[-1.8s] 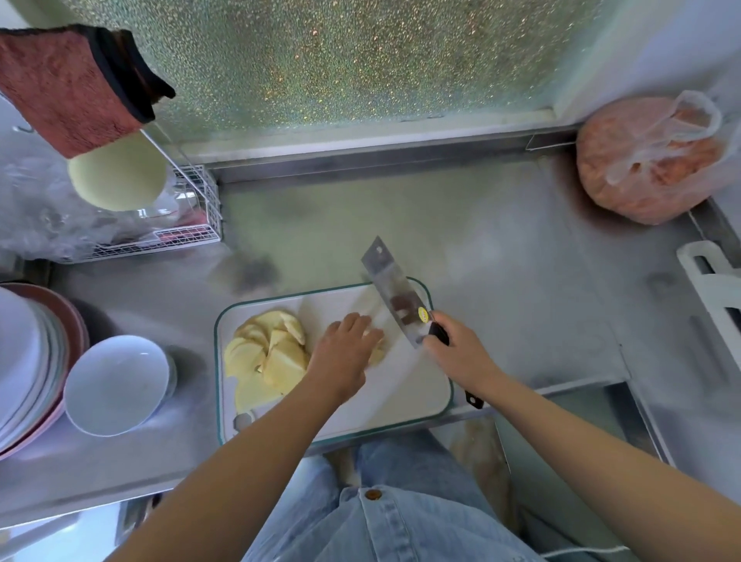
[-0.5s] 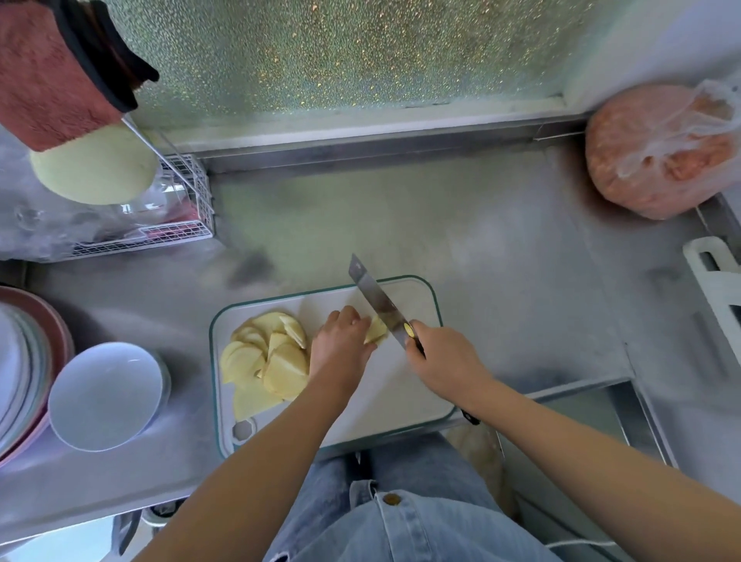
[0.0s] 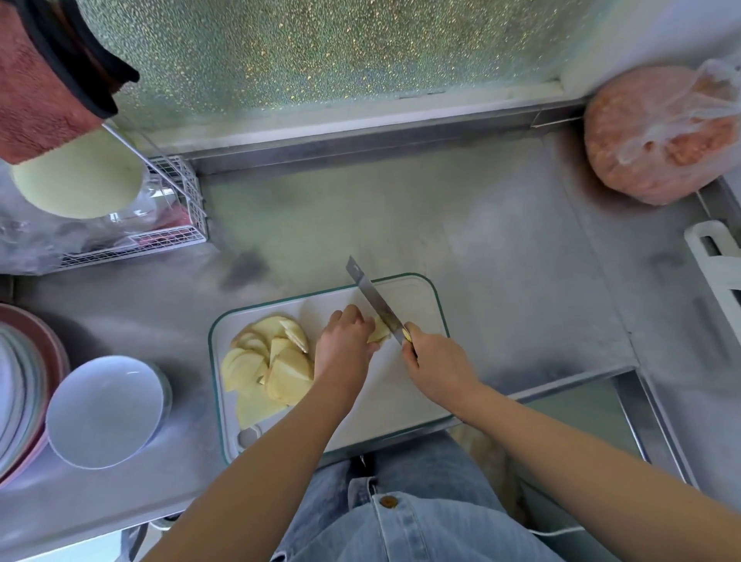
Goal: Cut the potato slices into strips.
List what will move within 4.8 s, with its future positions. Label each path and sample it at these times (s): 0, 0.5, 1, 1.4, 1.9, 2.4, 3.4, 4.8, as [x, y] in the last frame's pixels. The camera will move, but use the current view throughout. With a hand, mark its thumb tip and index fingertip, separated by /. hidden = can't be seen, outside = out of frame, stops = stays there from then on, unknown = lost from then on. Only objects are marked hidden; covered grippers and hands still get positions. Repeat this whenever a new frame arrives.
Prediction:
cleaver with black handle: [384, 312] [385, 313] [388, 310] [385, 316] [382, 312] [379, 323] [368, 324] [364, 331]
small bunch of potato strips: [377, 331] [375, 331] [374, 333] [373, 333] [370, 334] [368, 335] [368, 331] [363, 347]
left hand: [378, 336]/[370, 320] [372, 336]/[364, 324] [372, 336]/[369, 319] [367, 334]/[366, 319] [367, 334]/[365, 316] [366, 334]/[359, 321] [366, 335]/[357, 323] [358, 351]/[351, 344]
right hand: [406, 338]/[408, 339] [411, 335]/[418, 346] [407, 336]/[415, 349] [411, 339]/[421, 352] [403, 340]/[408, 349] [403, 347]/[406, 352] [393, 351]/[393, 346] [389, 357]/[398, 368]

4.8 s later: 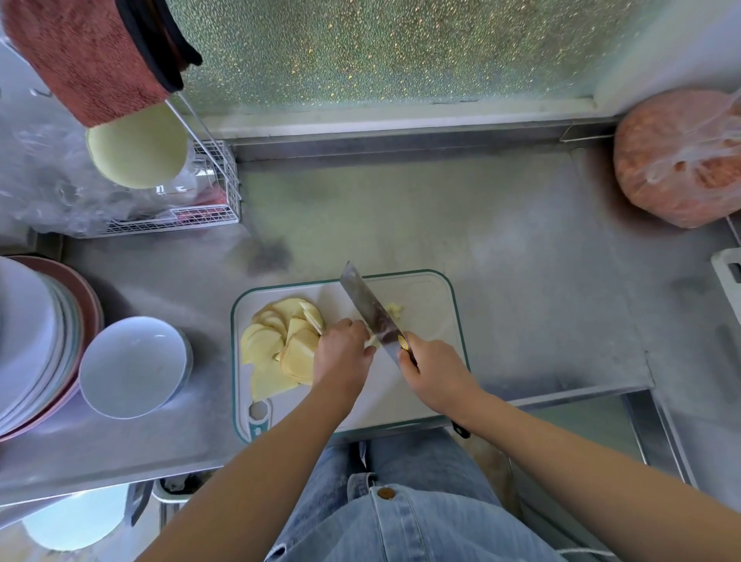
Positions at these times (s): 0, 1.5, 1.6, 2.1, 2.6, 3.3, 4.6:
cleaver with black handle: [380, 319] [395, 311] [422, 304] [406, 306] [369, 314] [385, 304] [441, 292]
small bunch of potato strips: [376, 336] [421, 307] [421, 306] [422, 299] stops
broad potato slice: hidden hidden hidden hidden hidden [298, 336] [409, 345]
left hand: [372, 340]/[365, 332] [340, 332]/[336, 318] [335, 333]/[337, 321] [275, 326]/[281, 321] [303, 358]/[284, 346] [293, 311]/[296, 299] [419, 296]/[412, 312]
right hand: [402, 346]/[410, 358] [414, 341]/[426, 358] [435, 329]/[442, 345] [422, 332]/[433, 348] [388, 339]/[404, 353] [404, 330]/[421, 347] [453, 324]/[462, 334]

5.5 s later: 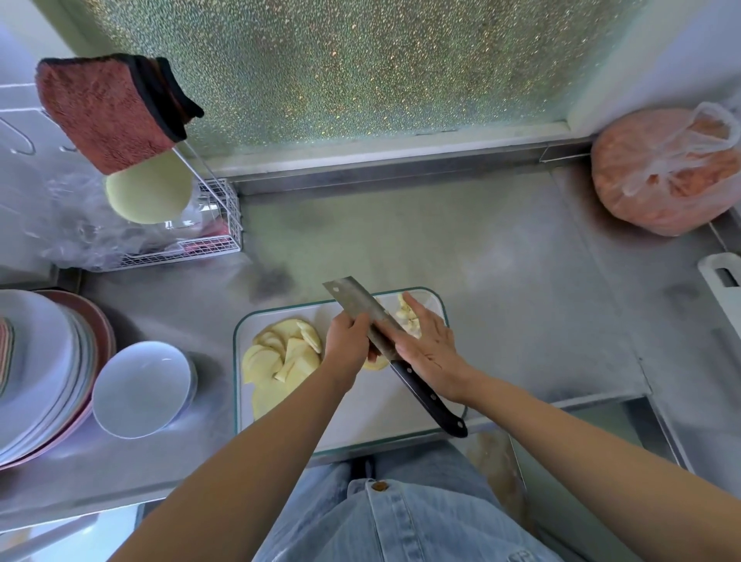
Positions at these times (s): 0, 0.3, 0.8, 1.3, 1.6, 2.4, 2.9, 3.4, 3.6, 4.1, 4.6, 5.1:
cleaver with black handle: [381, 333] [380, 333] [377, 340] [392, 316] [387, 336] [390, 331] [385, 341] [387, 332] [387, 341] [382, 338] stops
left hand: [362, 322]/[373, 331] [364, 324]/[375, 334] [355, 326]/[362, 339] [358, 309]/[362, 315] [352, 348]/[338, 343] [365, 352]/[364, 353] [366, 350]/[365, 350] [366, 354]/[364, 353] stops
right hand: [401, 340]/[377, 317] [395, 334]/[375, 311] [397, 319]/[394, 298] [409, 346]/[411, 353] [412, 365]/[408, 359] [412, 354]/[425, 370] [412, 363]/[417, 377] [410, 358]/[423, 372] [414, 364]/[429, 376] [404, 364]/[414, 381] [410, 368]/[425, 381] [404, 365]/[419, 380]

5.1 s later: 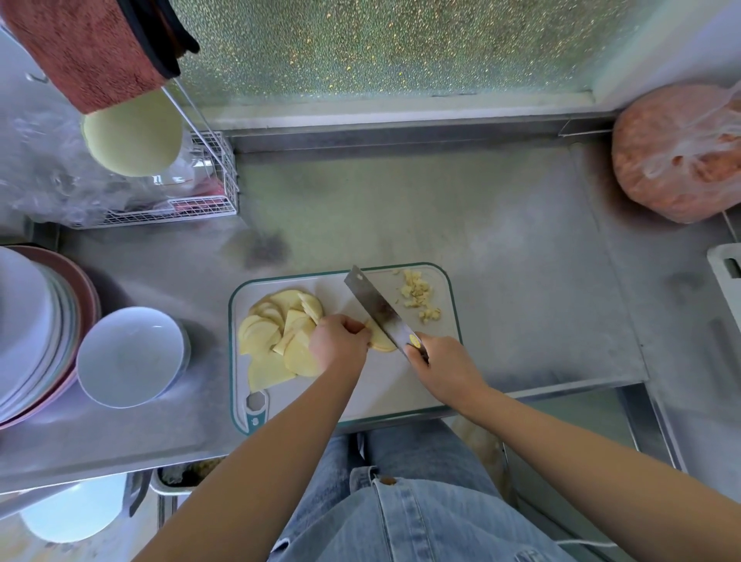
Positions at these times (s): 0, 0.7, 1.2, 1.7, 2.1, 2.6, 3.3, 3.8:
cleaver with black handle: [386, 316] [378, 322] [380, 327] [371, 322] [425, 288] [420, 303] [393, 316] [394, 307]
left hand: [366, 330]/[367, 333] [364, 329]/[366, 336] [360, 336]/[367, 348] [361, 337]/[367, 350] [370, 337]/[384, 315] [385, 335]/[373, 312] [380, 340]/[369, 325] [384, 337]/[367, 319]
right hand: [408, 343]/[424, 360] [402, 348]/[415, 365] [409, 352]/[426, 368] [398, 347]/[406, 362] [437, 320]/[461, 338] [433, 331]/[457, 349] [420, 339]/[424, 349] [417, 332]/[434, 350]

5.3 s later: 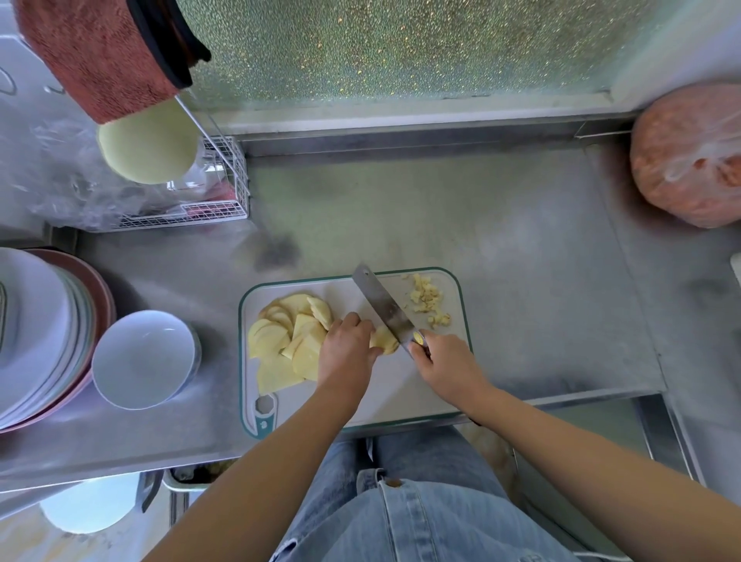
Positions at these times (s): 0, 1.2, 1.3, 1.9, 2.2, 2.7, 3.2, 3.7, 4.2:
cleaver with black handle: [391, 313] [388, 331] [386, 330] [384, 324] [381, 333] [384, 322] [396, 354] [416, 319] [414, 308]
broad potato slice: [383, 338] [381, 340] [380, 340] [379, 339] [388, 330] [391, 329] [391, 329] [402, 316] [413, 303]
left hand: [380, 342]/[372, 326] [371, 341]/[364, 332] [370, 341]/[364, 332] [368, 342]/[361, 336] [362, 339]/[363, 337] [362, 338]/[363, 332] [327, 328]/[336, 309] [334, 325]/[334, 310] [349, 318]/[349, 308]
right hand: [411, 342]/[421, 356] [416, 356]/[430, 374] [414, 357]/[427, 375] [410, 351]/[427, 370] [410, 358]/[424, 376] [405, 351]/[423, 370] [422, 376]/[437, 389] [435, 345]/[453, 367] [434, 343]/[440, 348]

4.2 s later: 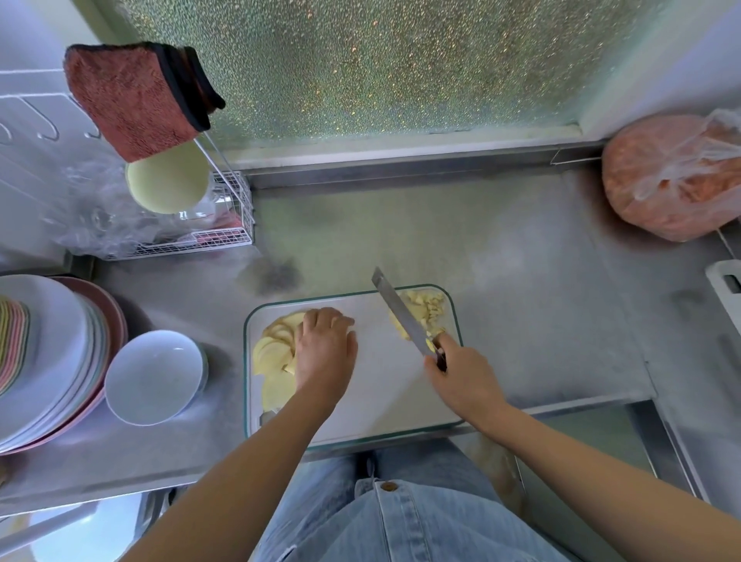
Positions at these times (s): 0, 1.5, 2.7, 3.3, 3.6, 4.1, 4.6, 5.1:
cleaver with black handle: [409, 321] [413, 298] [390, 322] [382, 323] [382, 333] [379, 326] [374, 333] [374, 337]
narrow potato slice: hidden [388, 329] [378, 348] [377, 354] stops
left hand: [348, 332]/[349, 323] [375, 334]/[381, 314] [374, 348]/[369, 343] [379, 350]/[370, 343] [375, 351]/[369, 346] [378, 353]/[368, 346] [376, 353]/[369, 350] [373, 353]/[366, 355]
right hand: [429, 353]/[435, 358] [435, 337]/[452, 350] [416, 356]/[417, 358] [405, 356]/[405, 357] [412, 365]/[410, 364] [407, 361]/[407, 361] [401, 364]/[398, 357] [402, 369]/[402, 368]

